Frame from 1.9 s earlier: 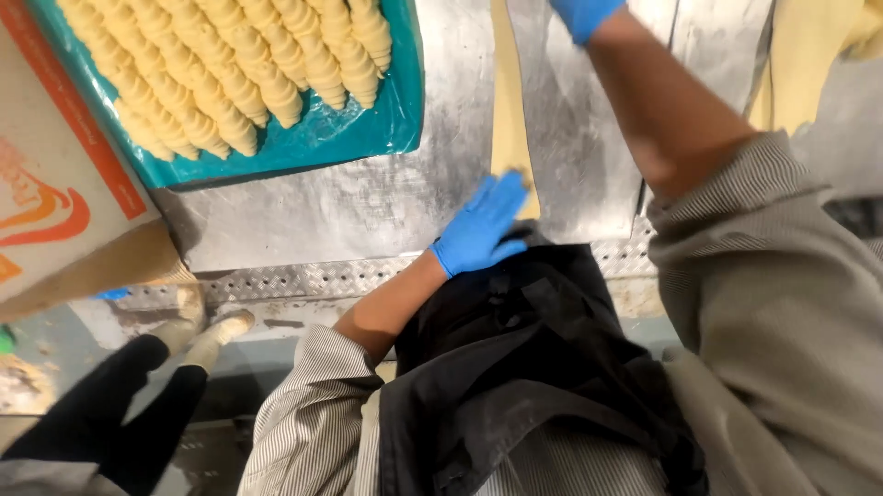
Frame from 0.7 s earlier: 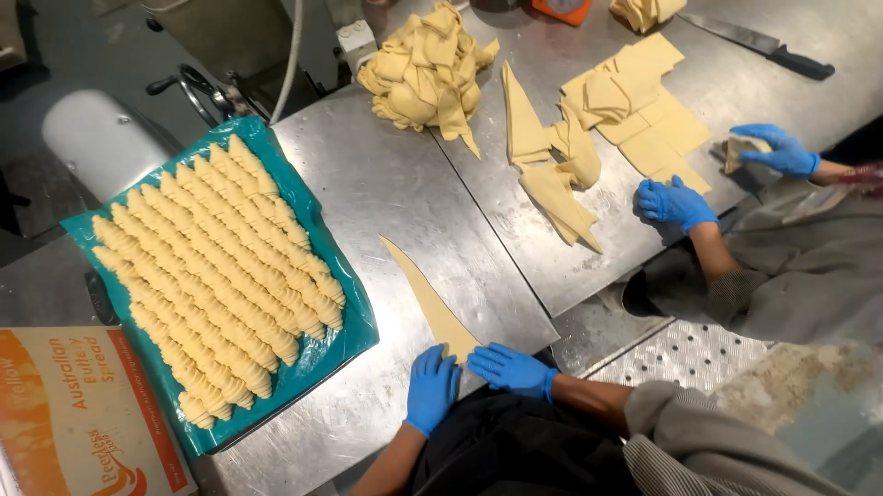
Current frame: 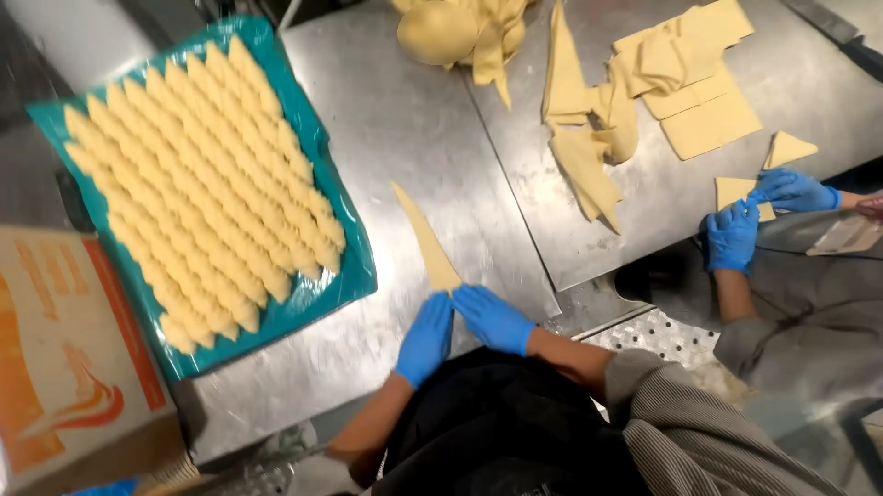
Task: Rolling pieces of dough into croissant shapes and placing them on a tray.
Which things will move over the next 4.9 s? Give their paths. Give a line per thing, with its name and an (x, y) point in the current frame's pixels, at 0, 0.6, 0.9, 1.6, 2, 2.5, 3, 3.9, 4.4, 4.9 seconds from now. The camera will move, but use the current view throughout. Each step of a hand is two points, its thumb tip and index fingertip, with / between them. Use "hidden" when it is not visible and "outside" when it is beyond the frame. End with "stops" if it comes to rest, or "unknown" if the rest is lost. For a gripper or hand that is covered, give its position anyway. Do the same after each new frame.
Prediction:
dough triangle rolled into a croissant: (435, 259) (422, 255) (421, 261) (414, 257) (410, 240) (408, 276) (445, 315) (511, 322) (469, 327) (354, 330)
left hand: (449, 332)/(447, 306) (442, 331)/(432, 303) (433, 317)/(418, 290) (431, 320)/(416, 294) (390, 323)/(370, 303) (381, 300)/(374, 279) (386, 343)/(394, 325) (443, 331)/(446, 316) (407, 342)/(409, 327) (311, 343)/(320, 324)
right hand: (472, 333)/(456, 306) (456, 321)/(444, 290) (449, 316)/(437, 286) (443, 315)/(434, 284) (427, 280)/(411, 259) (410, 272)/(397, 264) (453, 319)/(426, 297) (525, 334)/(484, 296) (475, 340)/(439, 309) (347, 341)/(334, 323)

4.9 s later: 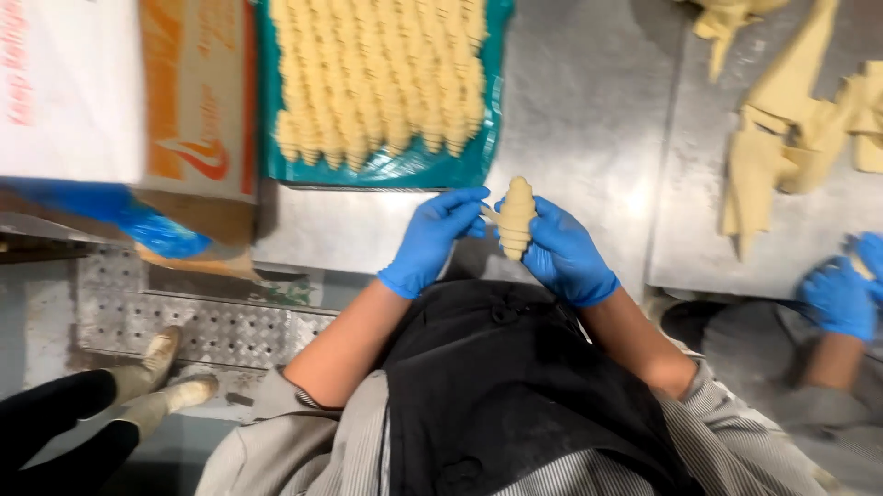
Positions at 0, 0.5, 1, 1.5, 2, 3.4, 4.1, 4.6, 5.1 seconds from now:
dough triangle rolled into a croissant: (516, 218) (413, 159) (418, 134) hidden hidden hidden (367, 119) stops
dough triangle rolled into a croissant: hidden hidden hidden hidden (735, 180) (722, 96) (573, 182) (546, 202) (533, 156)
left hand: (474, 208)/(484, 195) (384, 149)/(372, 115) (401, 145)/(405, 107) (455, 112)/(477, 102) (548, 191)/(576, 197) (636, 160)/(663, 182) (548, 232)/(554, 228) (533, 263)/(524, 224) (548, 276)/(547, 225)
right hand: (530, 222)/(504, 200) (419, 165)/(422, 148) (413, 138)/(428, 130) (421, 177)/(451, 106) (619, 181)/(646, 160) (746, 98)/(748, 83) (584, 135)/(563, 137) (548, 186)/(533, 180) (536, 93)/(527, 96)

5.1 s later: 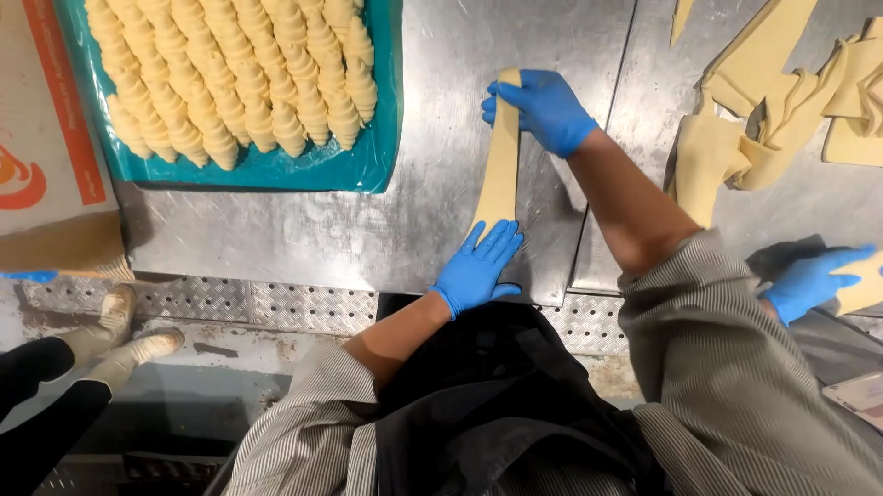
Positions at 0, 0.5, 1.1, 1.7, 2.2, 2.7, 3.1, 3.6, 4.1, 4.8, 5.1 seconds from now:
dough triangle rolled into a croissant: (501, 163) (505, 154) (519, 176) (519, 178) (523, 168) (519, 159) (507, 132) (459, 253) (474, 352) (449, 380) (414, 359)
left hand: (518, 290)/(519, 233) (523, 294)/(521, 232) (492, 248)/(485, 214) (492, 266)/(498, 230) (495, 250)/(504, 218) (453, 240)/(439, 204) (432, 248)/(413, 214) (428, 258)/(435, 245) (425, 326)/(437, 306) (405, 335)/(409, 323) (382, 306)/(390, 288)
right hand: (504, 83)/(494, 83) (520, 20)/(527, 34) (517, 245)/(526, 225) (508, 264)/(513, 232) (505, 256)/(515, 218) (493, 225)/(502, 185) (501, 174)/(496, 141) (491, 229)/(467, 203) (515, 321)/(487, 262) (488, 356)/(458, 287) (455, 335)/(430, 274)

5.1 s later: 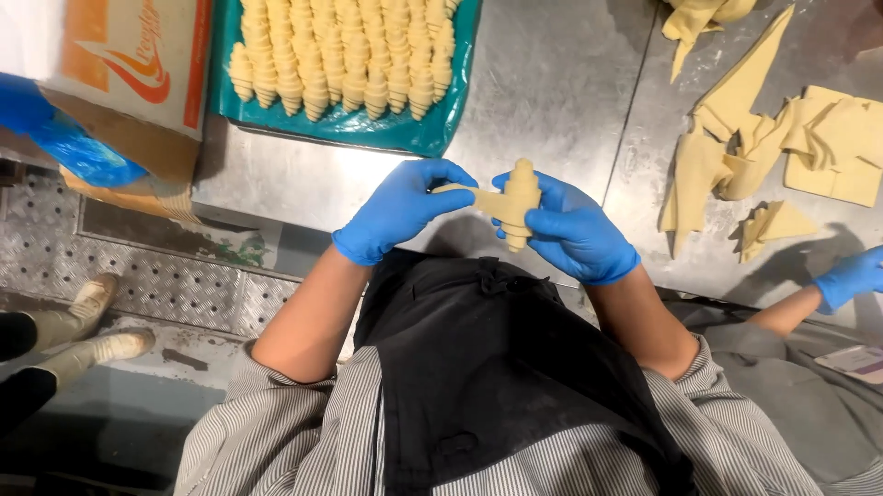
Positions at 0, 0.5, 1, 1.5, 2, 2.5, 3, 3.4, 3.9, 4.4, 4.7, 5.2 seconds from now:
dough triangle rolled into a croissant: (516, 204) (430, 182) (415, 184) (396, 187) (462, 112) (445, 107) (434, 117) stops
dough triangle rolled into a croissant: hidden hidden hidden hidden hidden hidden hidden (679, 213) (689, 203) (701, 232) (590, 226) (575, 209)
left hand: (464, 199)/(468, 191) (368, 170)/(374, 159) (365, 162)/(372, 154) (363, 160)/(379, 148) (420, 116)/(435, 92) (409, 118)/(427, 103) (453, 138)/(473, 99) (471, 165)/(476, 120) (510, 209)/(511, 168) (612, 220)/(621, 256) (588, 196)/(605, 214) (494, 213)/(505, 220)
right hand: (534, 215)/(506, 180) (435, 184)/(422, 158) (410, 188)/(404, 158) (399, 188)/(397, 155) (461, 112)/(471, 101) (448, 105)/(465, 93) (544, 150)/(564, 134) (682, 161)/(709, 143) (686, 184)/(698, 173) (686, 228)/(690, 217) (643, 229)/(625, 225) (579, 198)/(561, 189)

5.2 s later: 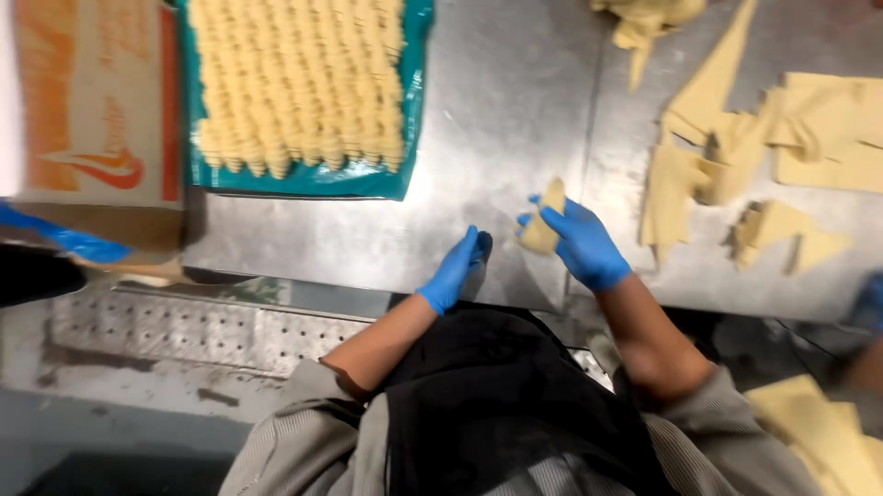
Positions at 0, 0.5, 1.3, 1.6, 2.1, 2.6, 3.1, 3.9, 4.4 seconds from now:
dough triangle rolled into a croissant: (544, 220) (519, 203) (515, 194) (514, 192) (515, 180) (519, 182) (521, 161) (494, 232) (477, 258)
left hand: (471, 230)/(487, 234) (520, 294)/(534, 248) (509, 267)/(512, 235) (499, 251)/(498, 238) (503, 269)/(508, 233) (488, 229)/(482, 192) (458, 242)/(439, 210) (448, 243)/(461, 235) (411, 253)/(421, 237)
right hand: (546, 209)/(530, 200) (522, 172)/(513, 170) (525, 166)/(530, 153) (520, 254)/(521, 235) (510, 268)/(518, 233) (508, 265)/(512, 227) (509, 220)/(509, 187) (523, 231)/(498, 201) (493, 266)/(469, 229)

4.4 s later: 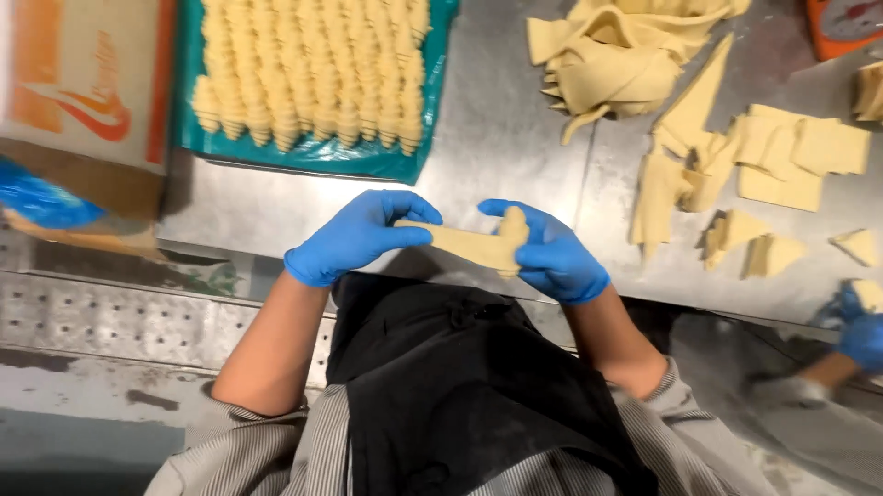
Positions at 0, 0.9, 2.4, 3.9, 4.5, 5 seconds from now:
dough triangle rolled into a croissant: (497, 244) (359, 217) (291, 165) (244, 136) stops
left hand: (429, 235)/(438, 220) (298, 196)/(310, 182) (278, 175)/(276, 154) (347, 146)/(358, 108) (382, 157)/(393, 117) (551, 200)/(572, 229)
right hand: (512, 253)/(484, 216) (374, 233)/(370, 194) (307, 187)/(309, 165) (387, 129)/(408, 106) (472, 220)/(479, 209) (541, 257)/(583, 224)

